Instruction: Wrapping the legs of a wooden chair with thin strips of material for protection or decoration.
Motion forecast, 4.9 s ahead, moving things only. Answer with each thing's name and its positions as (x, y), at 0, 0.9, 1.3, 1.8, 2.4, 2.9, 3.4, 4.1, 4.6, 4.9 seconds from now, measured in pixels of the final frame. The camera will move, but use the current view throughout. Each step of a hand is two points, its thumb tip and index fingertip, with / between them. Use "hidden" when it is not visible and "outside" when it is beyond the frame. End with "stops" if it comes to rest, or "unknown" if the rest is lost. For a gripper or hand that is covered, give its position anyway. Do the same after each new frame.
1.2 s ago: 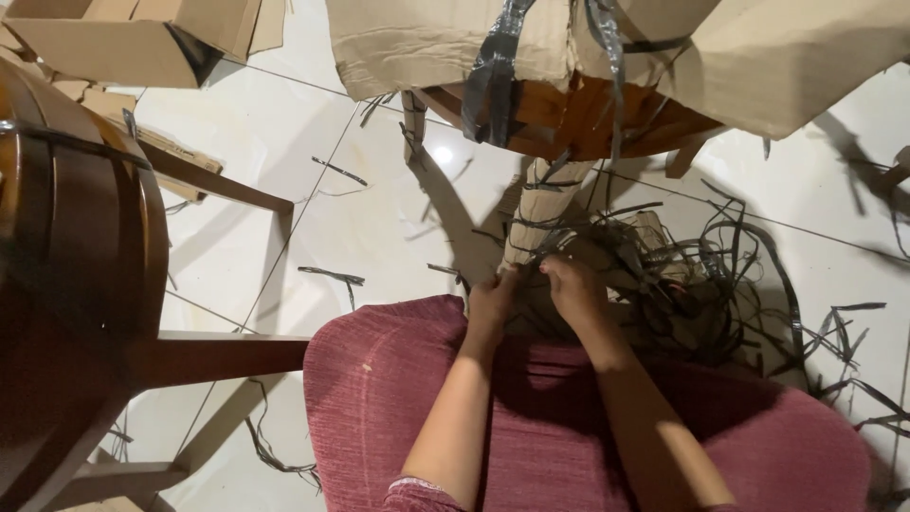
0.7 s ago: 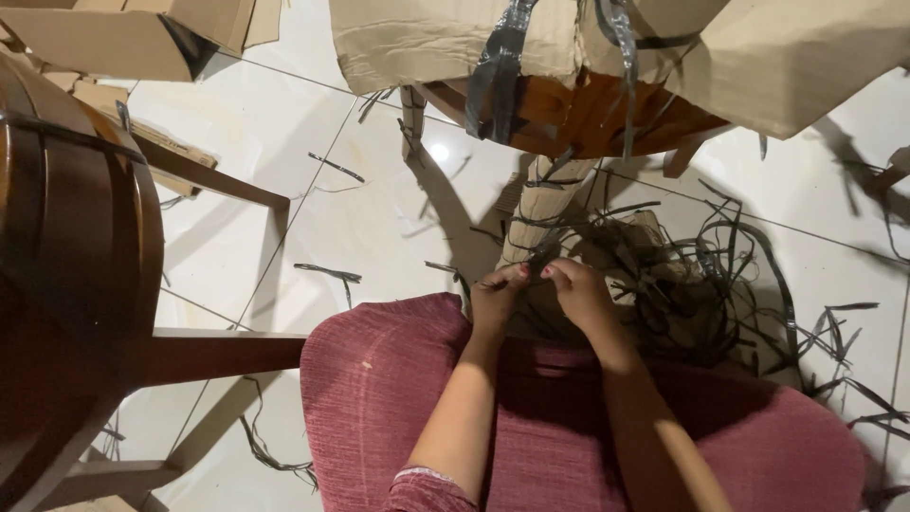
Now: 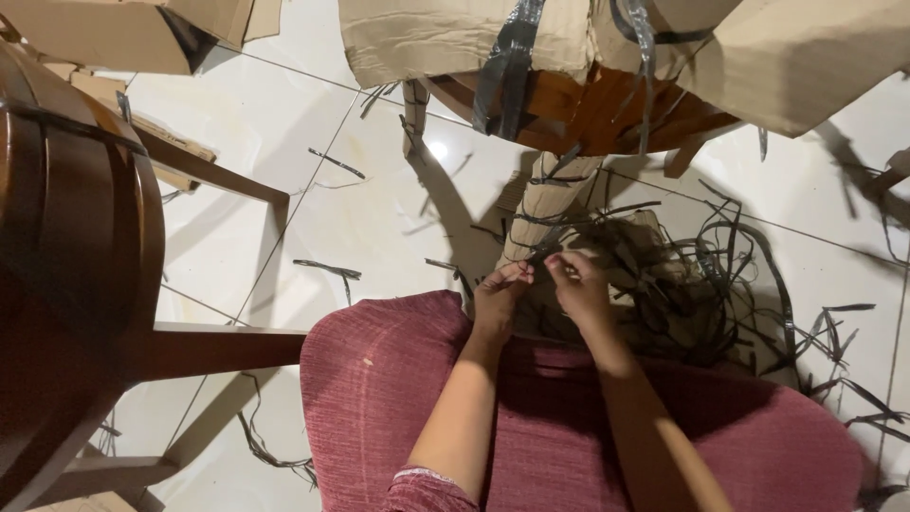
left hand: (531, 275)/(527, 263) (529, 265)/(526, 272) (530, 264)/(529, 272) (533, 267)/(529, 274) (532, 267)/(525, 272) (530, 273)/(528, 275) (530, 273)/(523, 277) (524, 280)/(527, 277) (497, 269)/(501, 277) (496, 269)/(496, 276)
right hand: (554, 255)/(550, 255) (532, 276)/(532, 268) (538, 276)/(534, 267) (538, 276)/(535, 266) (541, 277)/(536, 268) (536, 271)/(535, 264) (534, 274)/(528, 263) (533, 273)/(528, 260) (554, 266)/(547, 258) (561, 269)/(556, 261)

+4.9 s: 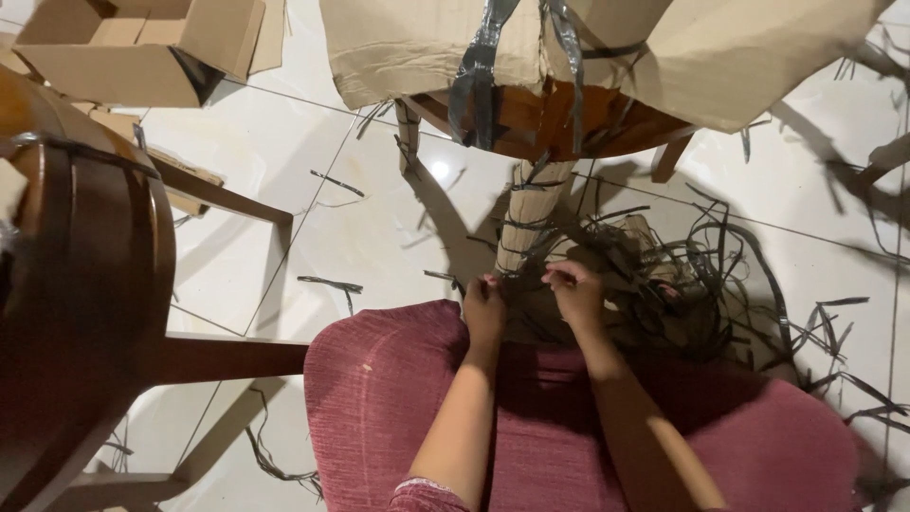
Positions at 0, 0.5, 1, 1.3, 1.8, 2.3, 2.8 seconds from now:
cardboard-wrapped wooden chair: (537, 82) (537, 82) (537, 82) (537, 82) (537, 82) (560, 26) (545, 17)
thin black plastic tying strip: (516, 276) (514, 282) (523, 301) (535, 313) (537, 311) hidden hidden
left hand: (490, 278)/(491, 284) (500, 292)/(500, 294) (530, 313)/(523, 311) (533, 321)/(531, 320) (542, 320)/(537, 320) (531, 267)/(495, 239) (528, 267)/(507, 256)
right hand: (552, 274)/(546, 267) (545, 293)/(541, 285) (554, 327)/(554, 313) (552, 331)/(560, 314) (541, 327)/(545, 309) (571, 253)/(581, 236) (653, 135)/(644, 121)

